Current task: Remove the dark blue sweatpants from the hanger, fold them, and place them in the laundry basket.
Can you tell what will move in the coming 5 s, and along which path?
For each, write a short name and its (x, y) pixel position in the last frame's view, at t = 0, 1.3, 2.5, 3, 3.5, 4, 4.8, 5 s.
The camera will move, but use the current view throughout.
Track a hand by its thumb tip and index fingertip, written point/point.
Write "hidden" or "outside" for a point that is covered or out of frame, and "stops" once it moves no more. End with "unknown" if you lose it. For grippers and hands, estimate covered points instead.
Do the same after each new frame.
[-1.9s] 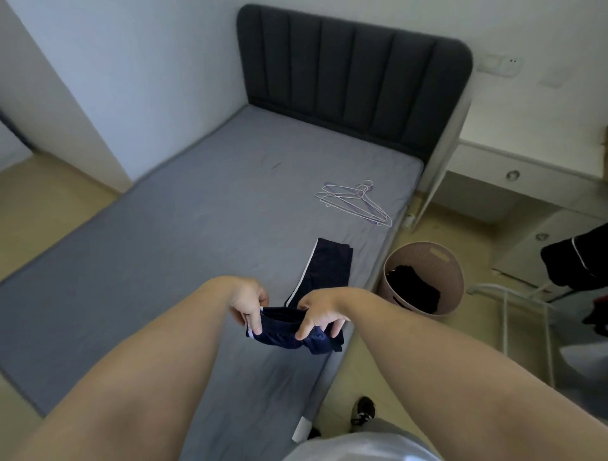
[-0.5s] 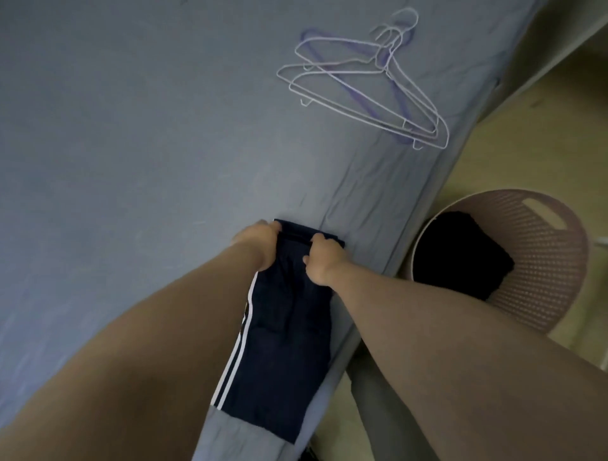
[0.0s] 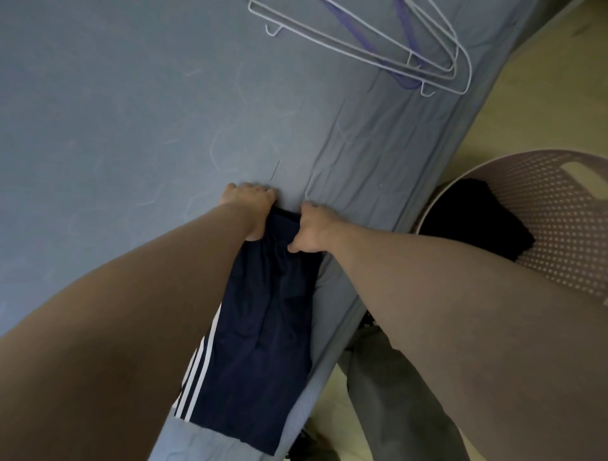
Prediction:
dark blue sweatpants with three white stripes: (258, 328) (270, 286) (265, 292) (259, 297) (553, 313) (536, 289) (491, 246) (479, 244)
left hand: (250, 231)/(266, 204) (213, 334)/(226, 317) (228, 318)/(241, 313) (215, 312)/(221, 312) (497, 280)/(471, 270) (521, 263)/(483, 249) (492, 256)/(534, 229) (463, 243)/(508, 214)
right hand: (287, 251)/(303, 215) (260, 348)/(252, 322) (265, 337)/(279, 340) (264, 338)/(278, 330) (600, 369)/(575, 359) (599, 308)/(582, 311) (484, 277)/(508, 262) (478, 266)/(513, 231)

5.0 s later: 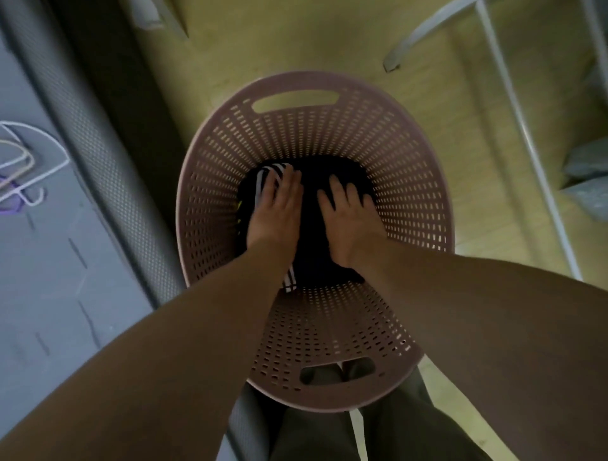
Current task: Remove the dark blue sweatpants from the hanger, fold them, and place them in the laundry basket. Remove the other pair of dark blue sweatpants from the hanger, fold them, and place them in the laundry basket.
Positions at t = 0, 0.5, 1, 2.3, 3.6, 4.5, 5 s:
dark blue sweatpants with three white stripes: (312, 226) (306, 225) (308, 229) (311, 257) stops
left hand: (299, 240)/(299, 178) (289, 253)/(281, 194) (289, 292)/(288, 215) unknown
right hand: (333, 247)/(324, 186) (333, 266)/(324, 199) (342, 264)/(333, 214) unknown

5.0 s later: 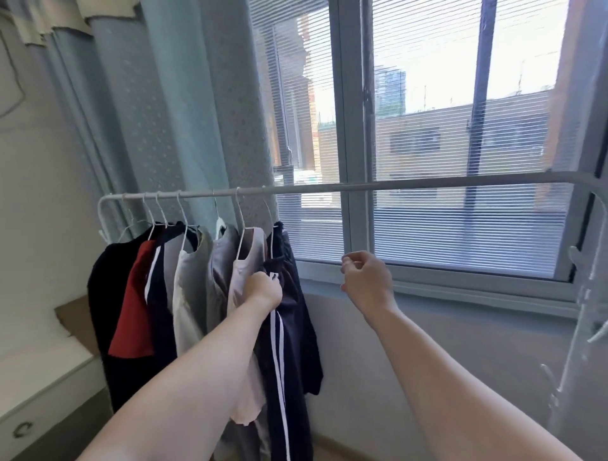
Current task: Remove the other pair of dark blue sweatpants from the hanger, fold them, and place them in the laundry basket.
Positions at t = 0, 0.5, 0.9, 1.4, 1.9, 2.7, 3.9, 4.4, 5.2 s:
dark blue sweatpants with two white stripes: (290, 342) (288, 324) (255, 375) (177, 432) outside outside outside outside outside
white wire hanger: (272, 242) (296, 210) (302, 255) (232, 294) (173, 330) outside outside outside outside
left hand: (274, 273)/(267, 282) (254, 224)/(249, 250) (194, 254)/(206, 257) (50, 299)/(80, 301) (29, 355)/(59, 360) outside outside outside outside
right hand: (346, 257)/(341, 258) (315, 221)/(309, 221) (251, 234)/(257, 266) (209, 284)/(184, 297) (147, 321)/(133, 325) outside outside outside outside

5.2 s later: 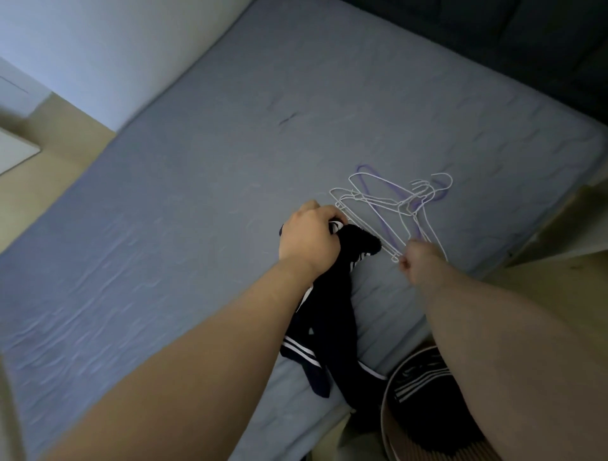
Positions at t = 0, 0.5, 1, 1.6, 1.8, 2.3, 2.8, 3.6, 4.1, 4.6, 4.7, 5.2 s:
dark blue sweatpants with two white stripes: (331, 314) (331, 330) (244, 453) hidden hidden hidden hidden hidden hidden hidden hidden hidden
white wire hanger: (397, 217) (404, 231) (404, 231) hidden hidden hidden hidden hidden hidden hidden hidden hidden
left hand: (332, 231)/(347, 222) (344, 247)/(347, 226) (148, 395)/(126, 355) unknown
right hand: (409, 247)/(402, 250) (384, 273)/(380, 238) (335, 376)/(354, 349) unknown

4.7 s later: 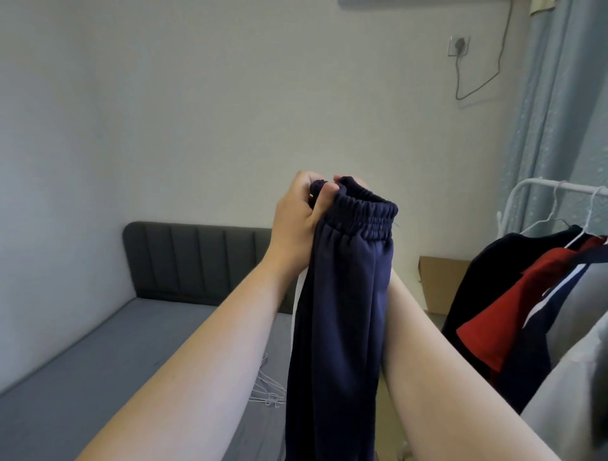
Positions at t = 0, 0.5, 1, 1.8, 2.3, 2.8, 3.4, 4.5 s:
dark blue sweatpants with two white stripes: (342, 328) (331, 350) (301, 365) (282, 381) (234, 392) (215, 359) (231, 282) outside
left hand: (334, 182)/(332, 195) (330, 209)/(315, 225) (332, 233)/(317, 244) (274, 251)/(256, 262) (233, 273)/(220, 275) (215, 264)/(201, 265) (216, 217)/(212, 213) outside
right hand: (347, 245)/(350, 234) (361, 207)/(357, 211) (321, 275)/(339, 263) (289, 286)/(309, 280) (255, 282)/(264, 269) (234, 265)/(244, 258) (231, 217)/(236, 209) outside

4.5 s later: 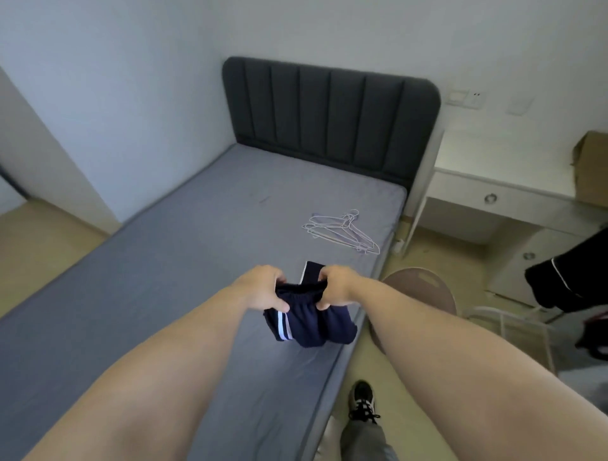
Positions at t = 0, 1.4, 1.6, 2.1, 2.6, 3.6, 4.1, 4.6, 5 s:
dark blue sweatpants with two white stripes: (312, 314) (323, 294) (323, 297) (320, 312) (327, 285) (320, 318) (320, 318) (322, 312) (349, 284)
left hand: (285, 310)/(283, 292) (309, 275)/(310, 272) (311, 266)/(315, 265) (314, 282)/(319, 273) (321, 255)/(323, 254) (306, 343)/(309, 330) (306, 327)/(299, 335) (309, 316)/(308, 317) (335, 278)/(335, 278)
right hand: (318, 308)/(321, 289) (328, 279)/(331, 279) (329, 271)/(330, 269) (327, 283)/(330, 277) (337, 256)/(340, 254) (322, 349)/(318, 334) (329, 329)/(338, 346) (328, 319)/(329, 335) (359, 281)/(360, 288)

